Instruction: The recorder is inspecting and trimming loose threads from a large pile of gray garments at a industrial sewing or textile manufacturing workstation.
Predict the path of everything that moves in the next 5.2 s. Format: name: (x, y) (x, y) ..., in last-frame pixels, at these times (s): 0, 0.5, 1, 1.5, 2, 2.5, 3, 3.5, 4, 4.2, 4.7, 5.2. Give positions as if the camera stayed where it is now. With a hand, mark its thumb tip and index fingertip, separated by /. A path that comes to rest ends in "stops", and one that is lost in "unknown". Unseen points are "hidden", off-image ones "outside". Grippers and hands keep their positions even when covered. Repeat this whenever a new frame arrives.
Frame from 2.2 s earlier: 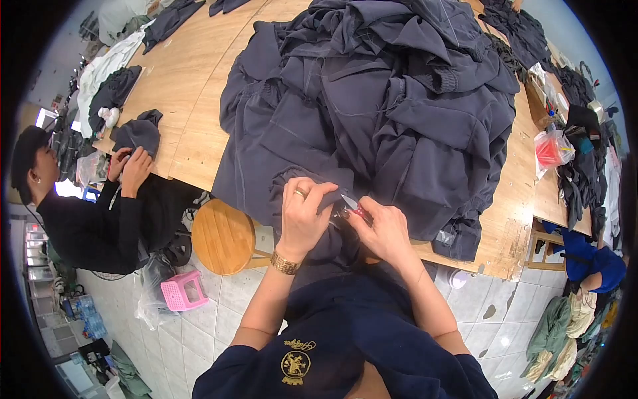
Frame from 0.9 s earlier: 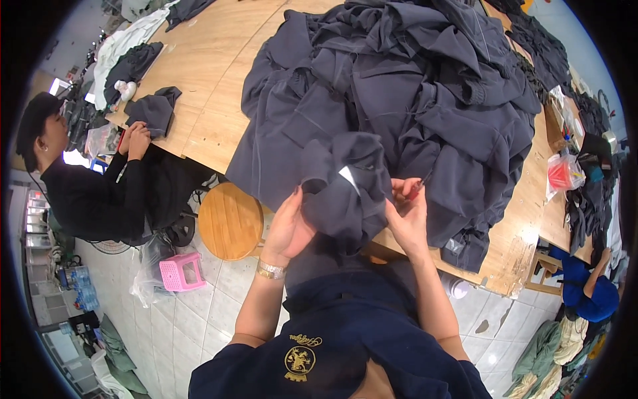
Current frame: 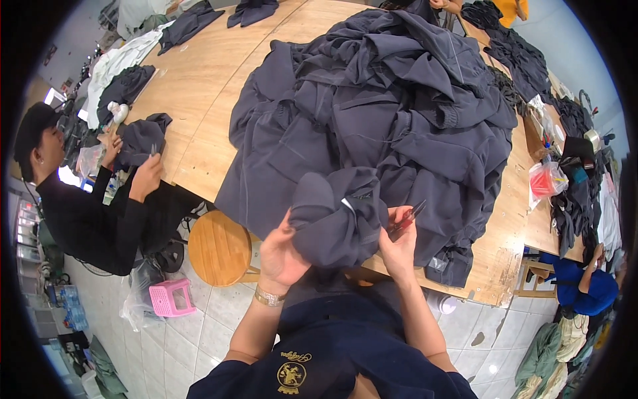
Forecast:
red-handled thread snips: (411, 214) (410, 212) (404, 231) (412, 233) (435, 197) (501, 195) (500, 218) (510, 220) (468, 144) (450, 128) (422, 131) (409, 162)
gray shorts: (337, 217) (339, 231) (331, 220) (335, 229) (349, 196) (366, 183) (396, 184) (396, 184) (396, 184) (396, 184) (384, 182) (387, 196)
left hand: (292, 229)/(303, 203) (283, 216)/(320, 206) (281, 218)/(301, 209) (298, 209)/(308, 203) (252, 162)/(243, 153) (301, 94)/(292, 58) (323, 203)/(315, 182) (280, 206)/(273, 194) (306, 204)/(288, 179) (304, 209)/(286, 183) (300, 210)/(281, 182) (292, 182)/(289, 165)
right hand: (373, 225)/(393, 220) (398, 224)/(398, 225) (380, 245)/(392, 250) (374, 232)/(398, 252) (421, 188)/(432, 196) (478, 178)/(488, 190) (491, 201)/(492, 200) (500, 199)/(496, 196) (451, 127)/(457, 125) (434, 118)/(444, 117) (412, 126)/(423, 127) (395, 160)/(407, 159)

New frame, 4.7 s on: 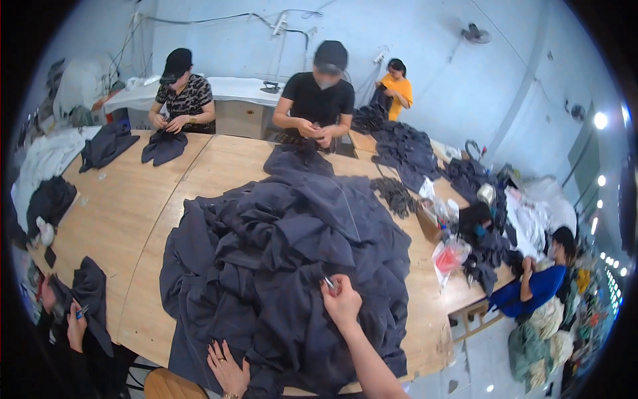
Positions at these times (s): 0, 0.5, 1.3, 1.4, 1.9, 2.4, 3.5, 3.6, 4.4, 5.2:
red-handled thread snips: (331, 284) (330, 330) (334, 343) (337, 320) (356, 322) (338, 333) (330, 352) (331, 352) (334, 351) (339, 347)
gray shorts: (309, 324) (317, 342) (297, 374) (293, 373) (304, 360) (302, 362) (307, 370) stops
left hand: (245, 363)/(222, 343) (239, 353)/(233, 340) (299, 360)/(293, 332) (310, 347)/(308, 322) (313, 338)/(309, 318) (304, 332)/(301, 326) (312, 348)/(316, 341) (312, 349)/(316, 341) (310, 347)/(312, 340) (317, 346)/(316, 341)
right hand: (323, 283)/(332, 280) (320, 334)/(328, 328) (325, 356)/(329, 347) (331, 327)/(331, 321) (342, 319)/(345, 317) (325, 336)/(327, 325) (327, 360)/(333, 354) (327, 360)/(333, 354) (329, 360)/(333, 356) (334, 355)/(340, 350)

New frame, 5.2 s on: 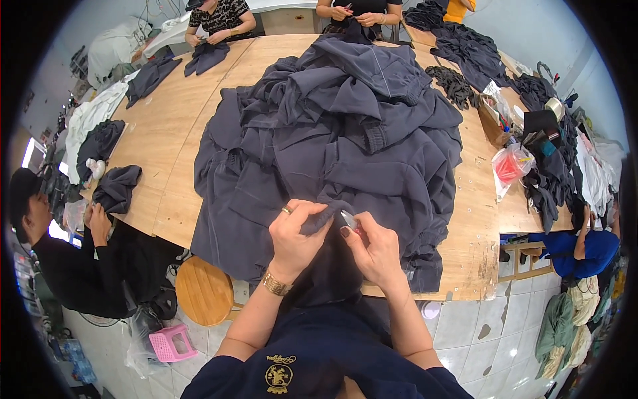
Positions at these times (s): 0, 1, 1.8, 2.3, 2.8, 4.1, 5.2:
red-handled thread snips: (352, 222) (361, 217) (364, 222) (362, 247) (407, 165) (406, 199) (385, 203)
gray shorts: (329, 259) (333, 256) (335, 261) (295, 235) (330, 200) (319, 191) (316, 191)
left hand: (326, 217)/(322, 207) (328, 216)/(325, 207) (327, 218)/(328, 200) (290, 170)/(275, 159) (309, 141)/(301, 127) (355, 220)/(352, 199) (323, 231)/(335, 224)
right hand: (343, 231)/(354, 228) (351, 223)/(360, 226) (345, 216)/(350, 219) (343, 248)/(349, 244) (396, 160)/(400, 155) (390, 196)/(391, 207) (361, 206)/(366, 214)

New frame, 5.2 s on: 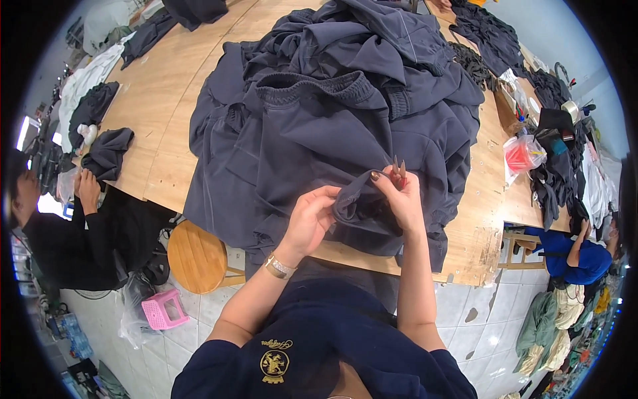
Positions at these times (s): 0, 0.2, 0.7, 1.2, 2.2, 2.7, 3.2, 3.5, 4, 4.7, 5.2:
red-handled thread snips: (399, 174) (400, 172) (413, 168) (437, 219) (224, 251) hidden hidden hidden (242, 285) (332, 190) (372, 192)
gray shorts: (324, 155) (321, 158) (325, 163) (308, 183) (297, 210) (297, 210) (297, 210) (297, 210) (297, 210) (299, 227) (309, 225)
left hand: (330, 199)/(344, 192) (321, 192)/(331, 187) (268, 211)/(271, 199) (197, 206)/(208, 193) (218, 120)/(206, 122) (219, 141)/(204, 141) unknown
right hand: (373, 175)/(377, 184) (374, 173)/(380, 184) (392, 163)/(391, 171) (414, 229)/(413, 230) (224, 247)/(219, 251) (191, 284)/(193, 274) (217, 273)/(220, 273) (225, 274)/(225, 271) (232, 290)/(238, 289) (319, 192)/(333, 181) (351, 188)/(362, 180)

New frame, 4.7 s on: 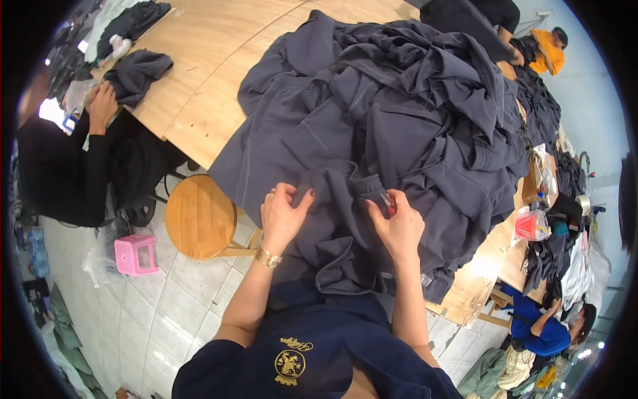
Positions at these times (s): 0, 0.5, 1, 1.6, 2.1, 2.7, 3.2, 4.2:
red-handled thread snips: (389, 204) (425, 220) (388, 223) (394, 222) (445, 217) (505, 203) (484, 206) (483, 205)
gray shorts: (341, 227) (358, 231) (366, 244) (368, 257) (383, 242) (409, 198) (399, 199) (407, 205)
left hand: (308, 192)/(289, 190) (344, 192)/(335, 170) (360, 208)/(368, 187) (377, 224)/(383, 181) (371, 234)/(363, 207) (401, 98)/(394, 82) (371, 173)/(363, 155) (392, 210)/(403, 182)
right hand: (376, 202)/(391, 196) (409, 210)/(419, 206) (372, 211)/(378, 203) (376, 213)/(384, 202) (423, 206)/(422, 204) (493, 178)/(491, 186) (475, 188)/(472, 193) (475, 187)/(471, 191)

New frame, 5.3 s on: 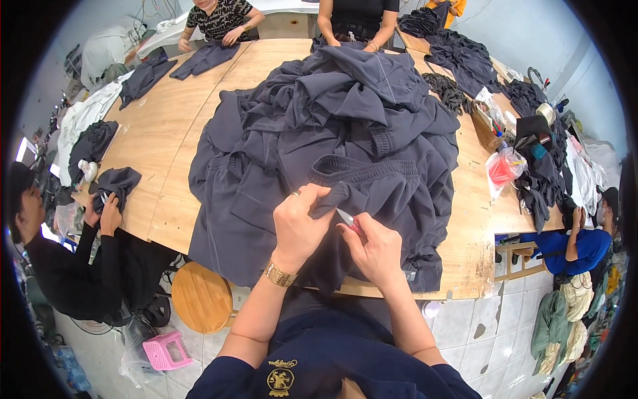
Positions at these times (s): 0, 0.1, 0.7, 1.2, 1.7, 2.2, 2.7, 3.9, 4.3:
red-handled thread snips: (350, 221) (350, 221) (348, 219) (432, 194) (423, 230) (409, 200) (419, 208) (440, 213) (445, 205)
gray shorts: (354, 204) (354, 204) (356, 203) (360, 229) (350, 230) (293, 196) (339, 227) (328, 238) (337, 230)
left hand: (331, 205)/(324, 193) (330, 206)/(324, 194) (329, 208)/(324, 196) (328, 230)/(322, 228) (319, 184)/(314, 173) (367, 241)/(379, 211) (327, 230)/(310, 197) (258, 220)/(254, 215) (266, 221)/(263, 228)
right hand: (340, 228)/(358, 230) (341, 227)/(358, 231) (340, 226)/(358, 231) (417, 195)/(408, 206) (397, 241)/(418, 244) (406, 201)/(394, 218) (384, 217)/(402, 224) (413, 215)/(425, 221) (418, 205)/(432, 212)

